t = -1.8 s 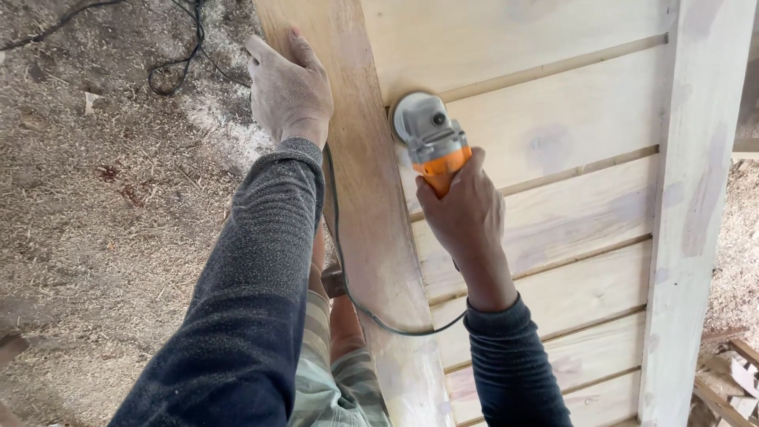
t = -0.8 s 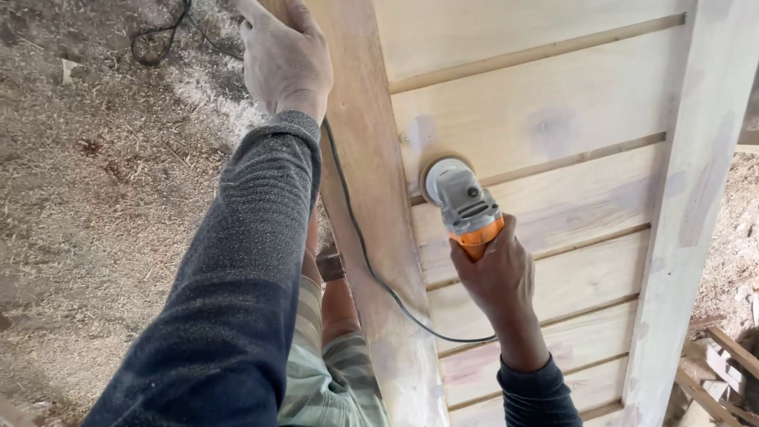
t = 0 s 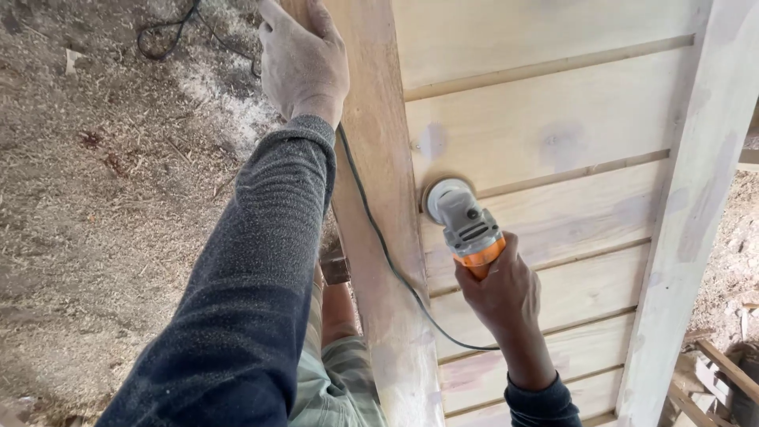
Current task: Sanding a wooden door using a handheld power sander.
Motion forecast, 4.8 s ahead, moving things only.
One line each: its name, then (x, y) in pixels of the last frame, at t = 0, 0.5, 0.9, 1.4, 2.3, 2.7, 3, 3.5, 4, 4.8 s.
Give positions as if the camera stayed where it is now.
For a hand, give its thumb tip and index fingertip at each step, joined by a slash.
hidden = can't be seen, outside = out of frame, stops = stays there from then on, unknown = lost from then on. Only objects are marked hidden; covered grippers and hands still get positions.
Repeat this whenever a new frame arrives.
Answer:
orange and gray corded power sander: (478, 243) (470, 232) (466, 239) (463, 206) (484, 172) (497, 161) (498, 173) (578, 167) (654, 163) (669, 168)
left hand: outside/(267, 3) (312, 6)/(274, 17) outside/(271, 6) outside/(269, 5) (317, 0)/(280, 16) (316, 11)/(281, 25) (315, 10)/(281, 25) (315, 16)/(278, 26) (322, 25)/(282, 28) (332, 36)/(294, 41)
right hand: (462, 259)/(499, 238) (454, 247)/(491, 227) (446, 254)/(484, 236) (443, 222)/(485, 204) (464, 185)/(510, 168) (465, 183)/(508, 169) (473, 192)/(516, 176) (549, 182)/(598, 170) (620, 176)/(669, 167) (644, 169)/(684, 167)

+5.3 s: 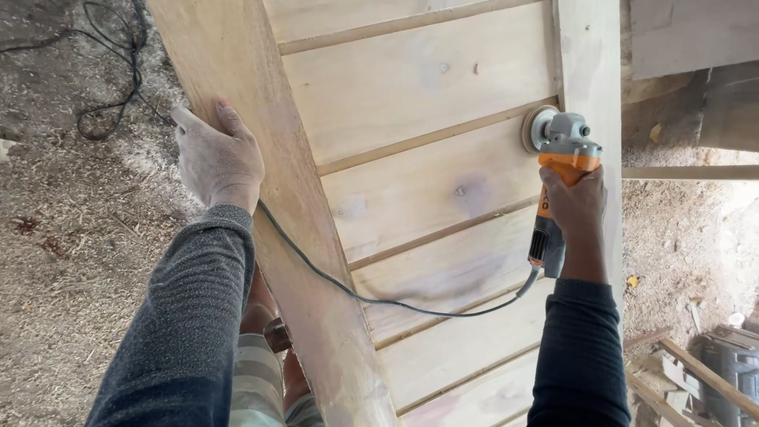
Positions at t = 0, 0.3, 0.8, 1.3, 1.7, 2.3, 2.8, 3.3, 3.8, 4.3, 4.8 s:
orange and gray corded power sander: (566, 166) (568, 190) (567, 195) (530, 206) (459, 233) (465, 254) (552, 220) (529, 206) (535, 195) (520, 208) (403, 229)
left hand: (223, 103)/(189, 113) (219, 100)/(185, 110) (220, 97)/(186, 106) (217, 89)/(185, 102) (212, 79)/(181, 93) (214, 81)/(174, 92) (214, 83)/(173, 88) (213, 82)/(174, 91) (216, 78)/(184, 88) (214, 74)/(180, 85) (219, 79)/(184, 91)
right hand: (545, 171)/(576, 163) (547, 196)/(579, 186) (548, 202)/(578, 194) (509, 218)/(534, 210) (439, 247)/(474, 232) (444, 266)/(477, 252) (526, 228)/(560, 219) (499, 220)/(536, 199) (507, 208)/(544, 196) (497, 217)/(530, 199) (395, 242)/(428, 214)

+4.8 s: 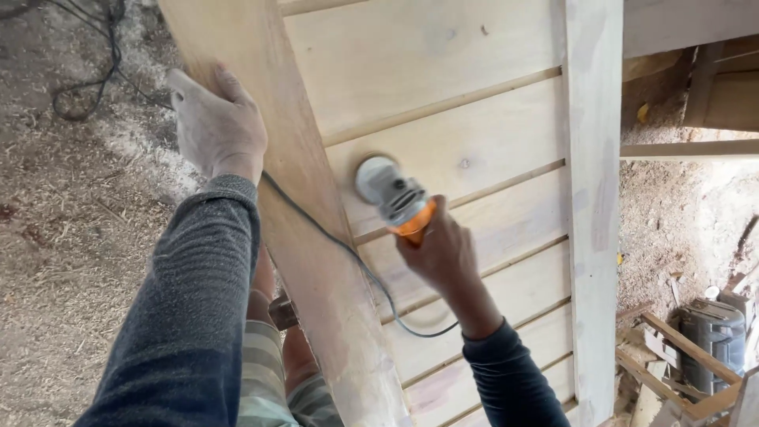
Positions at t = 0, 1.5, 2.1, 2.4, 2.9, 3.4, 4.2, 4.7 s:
orange and gray corded power sander: (409, 217) (451, 193) (420, 244) (399, 246) (407, 286) (407, 288) (394, 262) (403, 241)
left hand: (222, 65)/(186, 78) (217, 56)/(180, 68) (243, 87)/(167, 43) (258, 82)/(172, 62) (250, 70)/(203, 73) (223, 53)/(175, 68) (213, 53)/(154, 60) (215, 49)/(155, 53)
right hand: (401, 230)/(434, 202) (428, 211)/(463, 193) (400, 257)/(435, 246) (384, 260)/(418, 241) (393, 300)/(423, 280) (393, 308)/(424, 289) (384, 277)/(411, 257) (394, 256)/(425, 237)

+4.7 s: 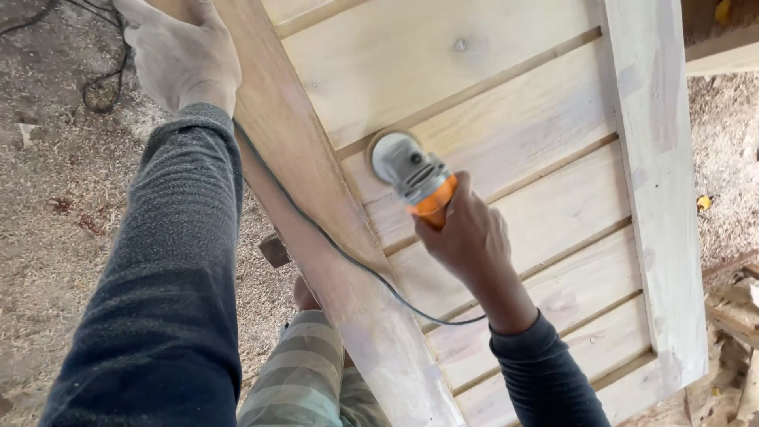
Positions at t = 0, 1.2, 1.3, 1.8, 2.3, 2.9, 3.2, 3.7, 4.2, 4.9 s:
orange and gray corded power sander: (431, 193) (605, 150) (609, 157) (604, 156) (612, 195) (576, 201) (507, 212) (452, 238) (440, 231) (548, 196)
left hand: outside/(134, 7) (200, 61)/(146, 71) (203, 83)/(150, 85) (199, 83)/(203, 103) (202, 80)/(184, 110) (244, 115)/(149, 79) (231, 85)/(133, 42) (228, 67)/(126, 20) (224, 70)/(125, 26) (220, 72)/(133, 25)
right hand: (422, 212)/(456, 187) (576, 167)/(619, 155) (582, 170)/(622, 156) (582, 174)/(622, 163) (586, 206)/(625, 198) (549, 213)/(587, 203) (485, 224)/(524, 211) (439, 253)/(470, 229) (429, 245)/(462, 219) (523, 213)/(566, 195)

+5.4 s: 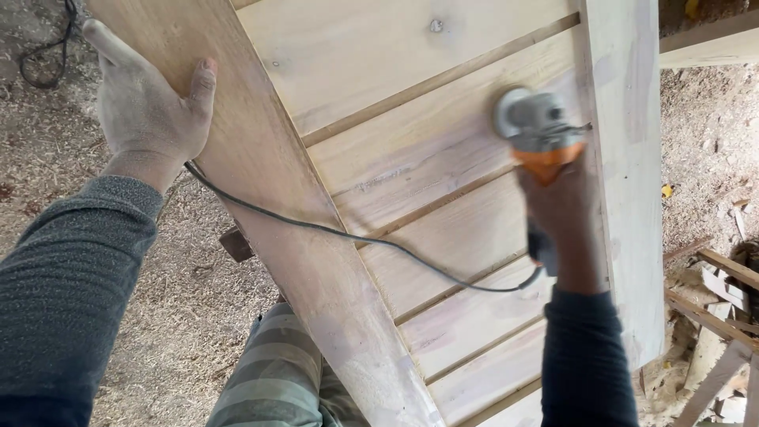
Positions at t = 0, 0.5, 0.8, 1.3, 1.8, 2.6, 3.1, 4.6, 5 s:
orange and gray corded power sander: (547, 153) (402, 225) (447, 198) (529, 177) (600, 136) (591, 165) (585, 136) (480, 152) (589, 133)
left hand: (206, 77)/(96, 26) (206, 70)/(102, 20) (212, 66)/(97, 15) (213, 79)/(110, 28) (216, 85)/(118, 33) (206, 78)/(102, 29) (211, 67)/(103, 25) (207, 45)/outside (208, 46)/outside
right hand: (519, 174)/(565, 148) (400, 241)/(426, 210) (433, 217)/(467, 193) (507, 196)/(549, 173) (572, 149)/(615, 130) (566, 179)/(604, 162) (560, 149)/(600, 129) (464, 172)/(501, 140) (558, 147)/(602, 131)

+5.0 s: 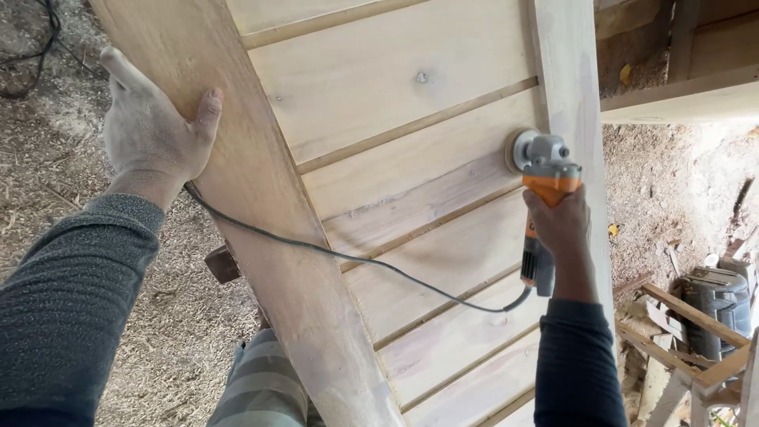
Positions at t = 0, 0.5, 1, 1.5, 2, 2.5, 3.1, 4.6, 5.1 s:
orange and gray corded power sander: (550, 184) (426, 243) (512, 216) (509, 211) (410, 266) (386, 273) (391, 318) (483, 241) (541, 216)
left hand: (213, 99)/(113, 49) (210, 95)/(116, 52) (210, 96)/(115, 47) (207, 101)/(116, 60) (164, 245)/(129, 165) (217, 147)/(164, 149) (209, 143)/(162, 147) (198, 147)/(149, 149) (203, 149)/(151, 150)
right hand: (525, 195)/(561, 182) (414, 259)/(444, 237) (489, 232)/(526, 215) (486, 225)/(523, 209) (398, 284)/(432, 264) (369, 295)/(405, 275) (375, 335)/(408, 316) (462, 260)/(498, 241) (521, 224)/(555, 214)

